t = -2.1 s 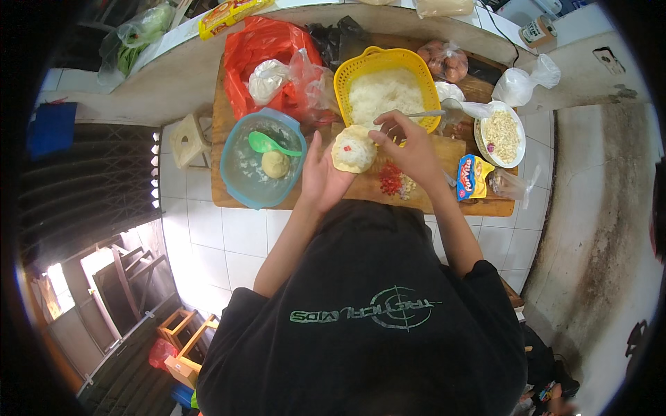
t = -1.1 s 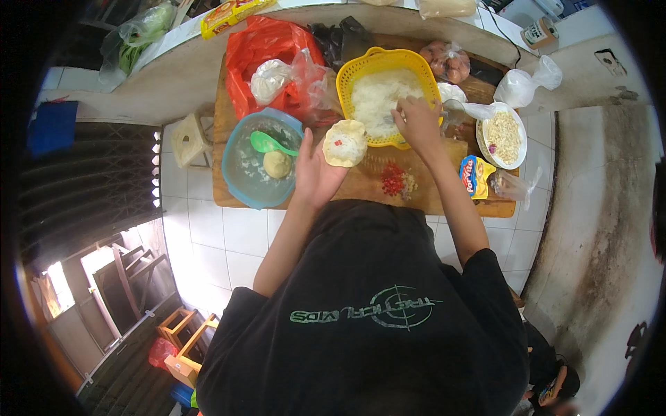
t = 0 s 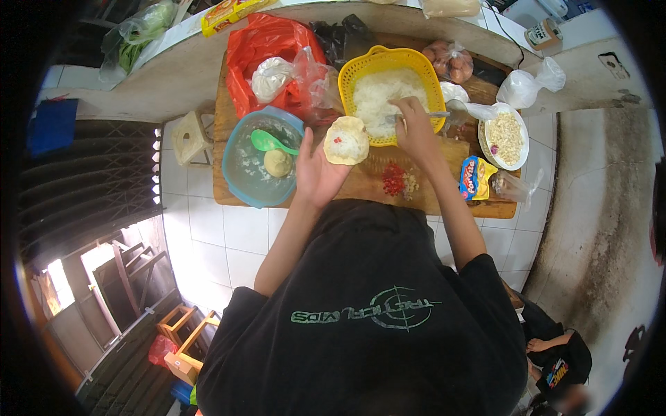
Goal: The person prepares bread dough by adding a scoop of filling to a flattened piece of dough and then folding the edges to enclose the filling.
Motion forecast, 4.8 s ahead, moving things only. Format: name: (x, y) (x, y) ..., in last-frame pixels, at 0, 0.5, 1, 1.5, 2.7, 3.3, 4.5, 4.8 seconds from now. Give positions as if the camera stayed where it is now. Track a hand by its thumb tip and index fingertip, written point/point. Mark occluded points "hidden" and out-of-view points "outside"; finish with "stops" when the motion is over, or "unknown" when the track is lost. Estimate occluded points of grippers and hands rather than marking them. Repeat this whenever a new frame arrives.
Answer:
right hand: (396, 120)/(391, 106) (371, 158)/(370, 132) (368, 158)/(364, 132) (368, 157)/(363, 132) (379, 150)/(373, 126) (403, 116)/(405, 101) (413, 109)/(414, 106) (415, 111)/(418, 98)

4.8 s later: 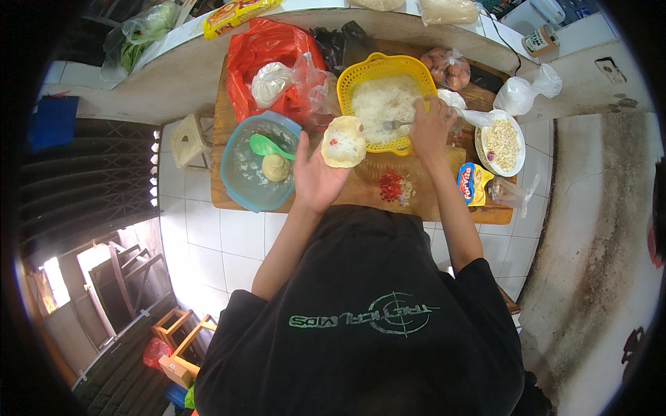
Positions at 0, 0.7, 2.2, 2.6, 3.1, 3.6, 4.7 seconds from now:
right hand: (413, 117)/(416, 105) (409, 120)/(410, 114) (402, 114)/(405, 110) (408, 117)/(404, 107) (405, 123)/(392, 106) (413, 108)/(406, 106) (380, 157)/(368, 133)

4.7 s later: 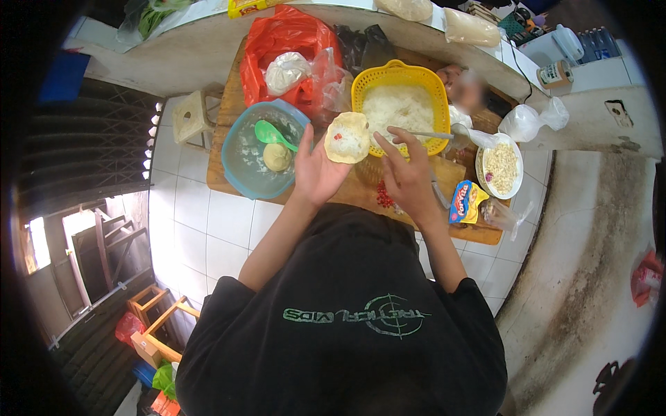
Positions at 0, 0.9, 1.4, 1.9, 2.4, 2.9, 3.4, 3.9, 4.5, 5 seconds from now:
right hand: (385, 162)/(379, 136) (381, 160)/(372, 140) (374, 168)/(375, 139) (373, 166)/(366, 141) (367, 180)/(361, 165) (356, 182)/(349, 168) (349, 177)/(339, 162) (363, 177)/(359, 162) (366, 180)/(358, 168) (361, 175)/(356, 156)

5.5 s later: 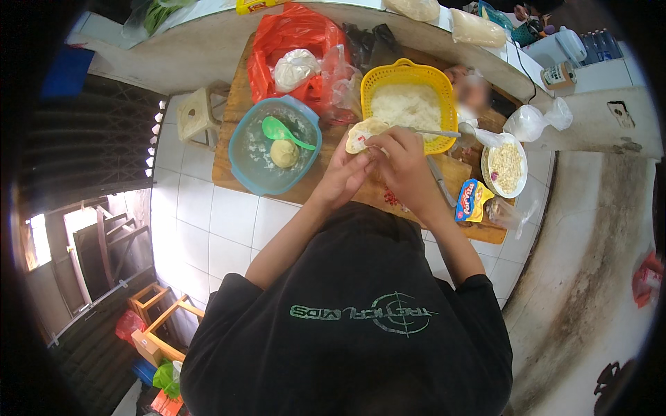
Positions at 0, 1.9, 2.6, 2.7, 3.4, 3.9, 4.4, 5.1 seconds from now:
flattened dough piece with filling: (365, 134) (370, 133) (373, 140) (374, 139) (376, 142) (373, 137) stops
right hand: (375, 155)/(373, 145) (388, 163)/(393, 149) (400, 147)/(387, 131) (399, 147)/(387, 133) (410, 145)/(391, 130) (391, 161)/(393, 148) (386, 160)/(389, 147) (378, 156)/(380, 147)

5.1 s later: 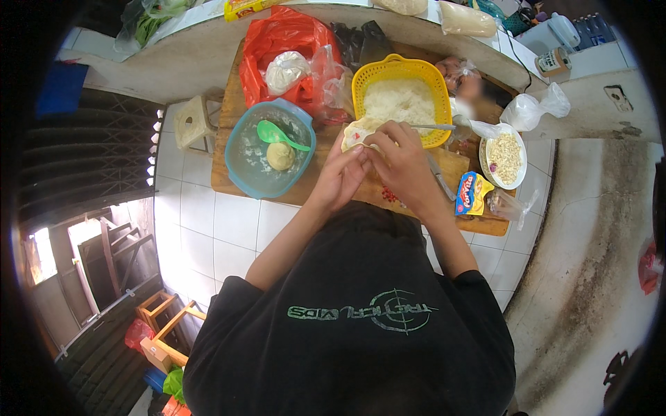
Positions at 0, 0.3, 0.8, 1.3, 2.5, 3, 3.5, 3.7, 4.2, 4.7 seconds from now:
flattened dough piece with filling: (361, 133) (358, 133) (355, 139) (355, 140) (356, 142) (361, 143) (363, 145) (361, 147) (361, 144) (353, 141)
left hand: (358, 146)/(362, 122) (361, 148)/(360, 124) (361, 146)/(361, 128) (362, 146)/(362, 129) (358, 141)/(363, 133) (363, 142)/(369, 131) (372, 152)/(370, 136) (373, 154)/(372, 137) (370, 148)/(370, 136) (354, 142)/(354, 130)
right hand: (370, 153)/(371, 144) (373, 149)/(375, 139) (372, 143)/(375, 135) (372, 138)/(376, 131) (373, 140)/(377, 134) (377, 140)/(378, 133) (375, 144)/(380, 138) (375, 144)/(380, 138) (373, 144)/(376, 134) (409, 122)/(410, 119)

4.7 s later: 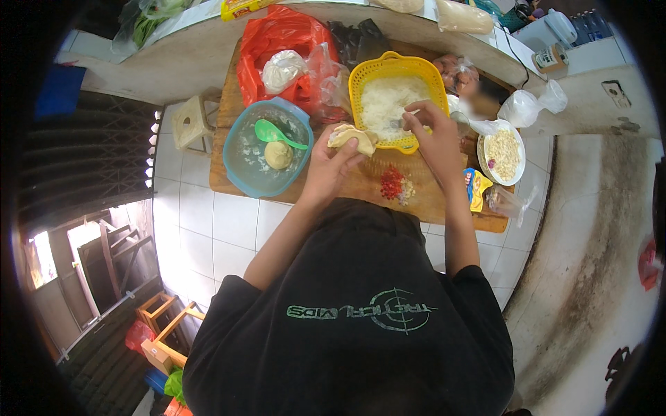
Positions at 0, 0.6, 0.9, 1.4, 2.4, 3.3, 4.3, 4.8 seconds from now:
flattened dough piece with filling: (352, 138) (350, 141) (338, 151) (319, 150) (323, 134) (319, 136) (328, 139) (324, 134)
left hand: (352, 140)/(352, 128) (353, 143)/(351, 130) (355, 158)/(352, 137) (343, 153)/(341, 131) (339, 145)/(344, 125) (334, 148)/(339, 125) (334, 148)/(339, 127) (329, 141)/(334, 124)
right hand: (408, 120)/(409, 116) (369, 150)/(371, 131) (350, 162)/(345, 146) (324, 151)/(327, 142) (334, 130)/(332, 127) (327, 136)/(328, 129) (347, 113)/(344, 111) (400, 120)/(403, 114)

